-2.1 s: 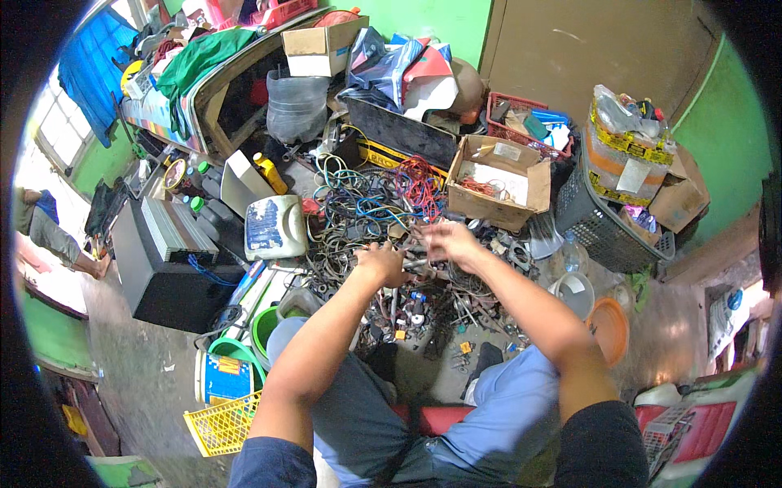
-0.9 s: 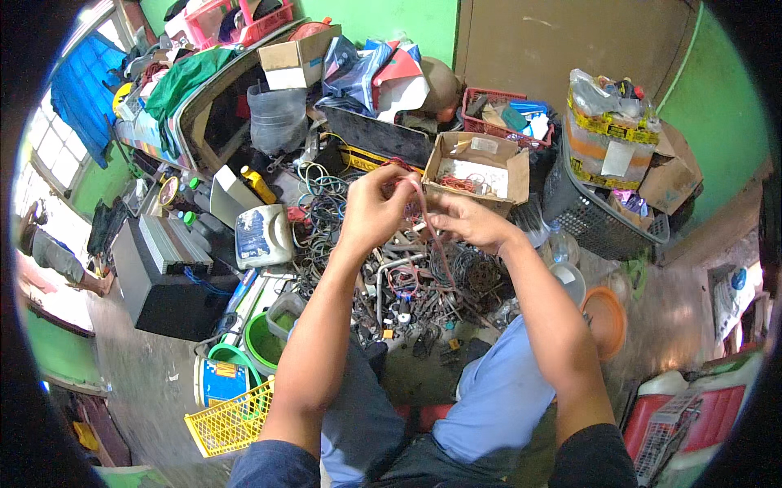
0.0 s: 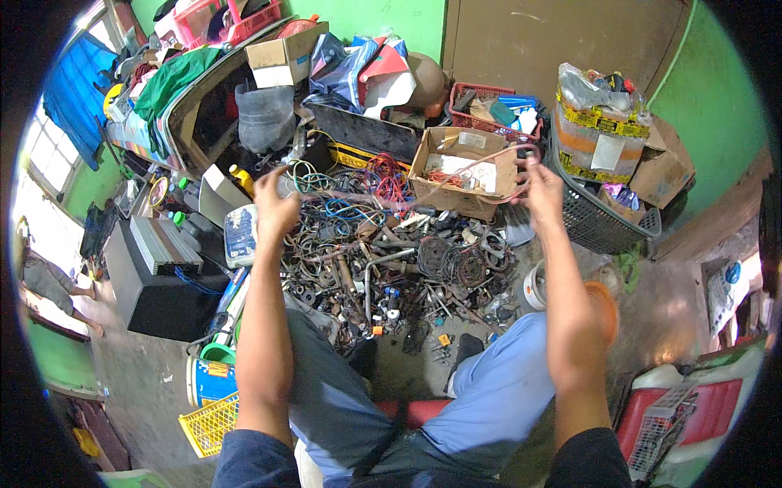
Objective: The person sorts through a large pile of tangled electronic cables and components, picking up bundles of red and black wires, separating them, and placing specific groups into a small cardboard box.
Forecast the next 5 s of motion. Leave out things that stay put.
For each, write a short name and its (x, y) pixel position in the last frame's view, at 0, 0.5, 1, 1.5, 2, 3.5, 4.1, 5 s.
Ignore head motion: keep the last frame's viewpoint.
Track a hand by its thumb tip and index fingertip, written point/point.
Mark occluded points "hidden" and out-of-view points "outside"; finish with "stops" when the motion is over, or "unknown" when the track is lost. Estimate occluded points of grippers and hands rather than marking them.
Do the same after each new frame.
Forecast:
reddish-pink cable: (409, 204) (431, 202) (382, 167) (371, 170) (415, 188) (430, 199) (427, 214) (434, 180)
left hand: (288, 189)/(282, 167) (427, 211)/(418, 215) (284, 151)/(296, 167) (293, 175)/(272, 157) (399, 195)/(397, 197) (425, 212)/(427, 205) (417, 223)/(419, 218) (410, 187)/(411, 183)
right hand: (527, 159)/(514, 165) (441, 193)/(438, 197) (467, 195)/(466, 196) (458, 192)/(460, 191) (432, 192)/(431, 193) (435, 202)/(441, 202) (437, 222)/(426, 192) (459, 189)/(459, 192)

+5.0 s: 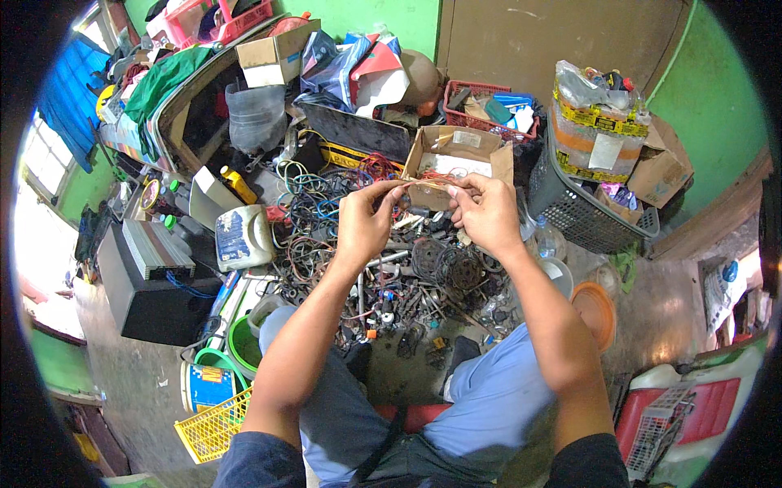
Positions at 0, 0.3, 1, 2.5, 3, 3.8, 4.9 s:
reddish-pink cable: (425, 182) (421, 181) (420, 210) (425, 230) (455, 188) (455, 190) (424, 208)
left hand: (400, 190)/(401, 185) (403, 190)/(406, 189) (409, 196)/(409, 190) (423, 201)/(418, 195) (436, 210)/(430, 215) (417, 224)/(412, 215) (405, 210)/(405, 193)
right hand: (451, 191)/(452, 194) (437, 196)/(435, 200) (427, 209)/(425, 206) (419, 222)/(420, 235) (457, 180)/(448, 183) (450, 192)/(444, 198) (439, 220)/(436, 217)

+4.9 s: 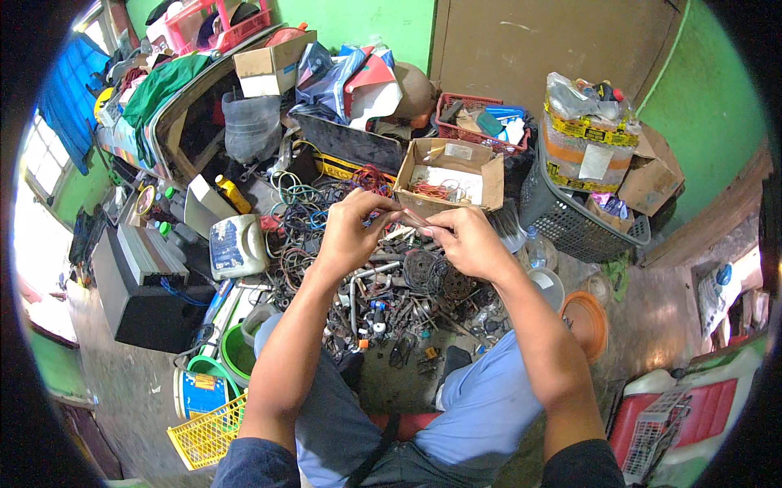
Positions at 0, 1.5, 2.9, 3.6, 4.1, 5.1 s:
reddish-pink cable: (414, 220) (420, 227) (427, 225) (423, 227) (441, 200) (449, 201)
left hand: (396, 221)/(396, 205) (407, 236)/(416, 219) (416, 216)/(415, 215) (414, 218)/(415, 215) (415, 215)/(416, 209) (431, 244)/(419, 230)
right hand: (429, 231)/(426, 229) (427, 236)/(426, 234) (424, 223)/(422, 234) (419, 228)/(417, 233) (439, 195)/(433, 197) (446, 195)/(438, 188)

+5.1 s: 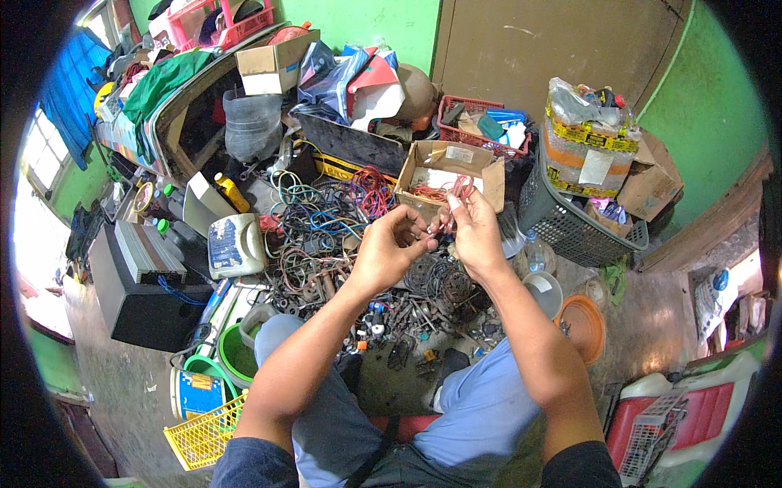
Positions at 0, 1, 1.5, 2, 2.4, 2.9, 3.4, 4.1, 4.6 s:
reddish-pink cable: (452, 204) (419, 221) (421, 232) (445, 205) (443, 203) (440, 205) (436, 205) (462, 210) (464, 209)
left hand: (433, 246)/(422, 232) (408, 230)/(399, 217) (407, 232)/(402, 219) (405, 210)/(403, 204) (416, 219)/(414, 216) (424, 221)/(425, 211) (426, 226)/(424, 219) (443, 244)/(429, 242) (446, 248)/(431, 253)
right hand: (449, 197)/(440, 191) (426, 231)/(418, 222) (417, 244)/(413, 238) (440, 207)/(427, 215) (437, 201)/(428, 217) (432, 202)/(418, 216) (427, 201)/(416, 204) (463, 186)/(451, 193) (467, 186)/(463, 198)

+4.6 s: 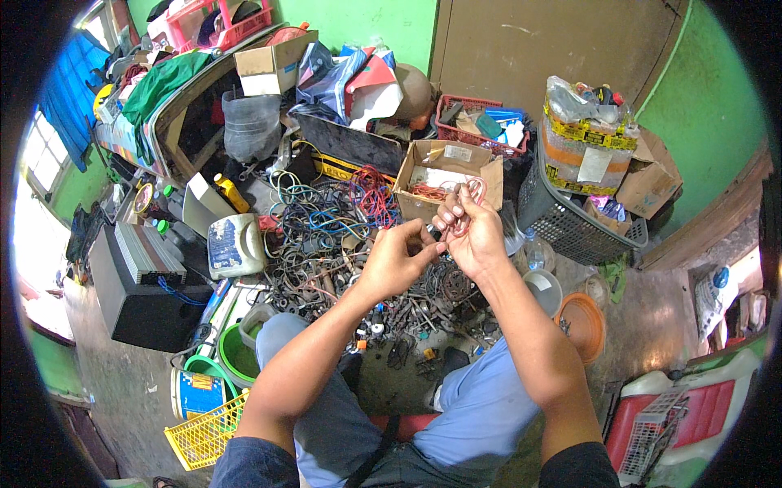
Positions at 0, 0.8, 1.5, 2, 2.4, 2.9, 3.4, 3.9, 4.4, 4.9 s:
reddish-pink cable: (462, 207) (457, 208) (428, 234) (421, 233) (428, 241) (424, 242) (428, 231) (441, 251) (443, 240) (445, 245)
left hand: (444, 246)/(429, 252) (425, 249)/(422, 237) (404, 231)/(396, 220) (409, 231)/(404, 218) (433, 243)/(426, 226) (420, 236)/(417, 230) (419, 230)/(418, 222) (423, 249)/(415, 246) (429, 243)/(435, 224) (417, 247)/(418, 241)
right hand: (464, 184)/(461, 196) (444, 198)/(439, 201) (415, 252)/(408, 238) (405, 255)/(416, 247) (432, 250)/(428, 243) (419, 252)/(430, 242) (436, 231)/(437, 242) (441, 261)/(440, 256) (441, 249)/(442, 258) (437, 257)/(437, 245)

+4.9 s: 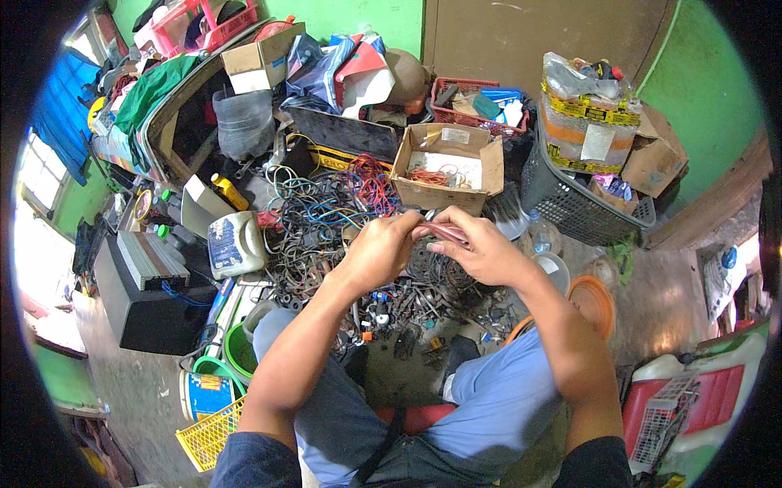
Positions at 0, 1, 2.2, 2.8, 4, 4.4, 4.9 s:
reddish-pink cable: (442, 232) (418, 231) (427, 206) (427, 206) (423, 218) (425, 220) (428, 210)
left hand: (413, 235)/(414, 229) (410, 237)/(404, 233) (417, 207)/(416, 208) (420, 205)/(416, 202) (419, 208)/(410, 211) (420, 209)/(412, 213) (418, 210)/(419, 208)
right hand: (434, 244)/(434, 232) (426, 250)/(425, 227) (427, 214)/(426, 222) (426, 210)/(419, 218) (422, 217)/(415, 234) (419, 226)/(419, 242) (420, 217)/(416, 220)

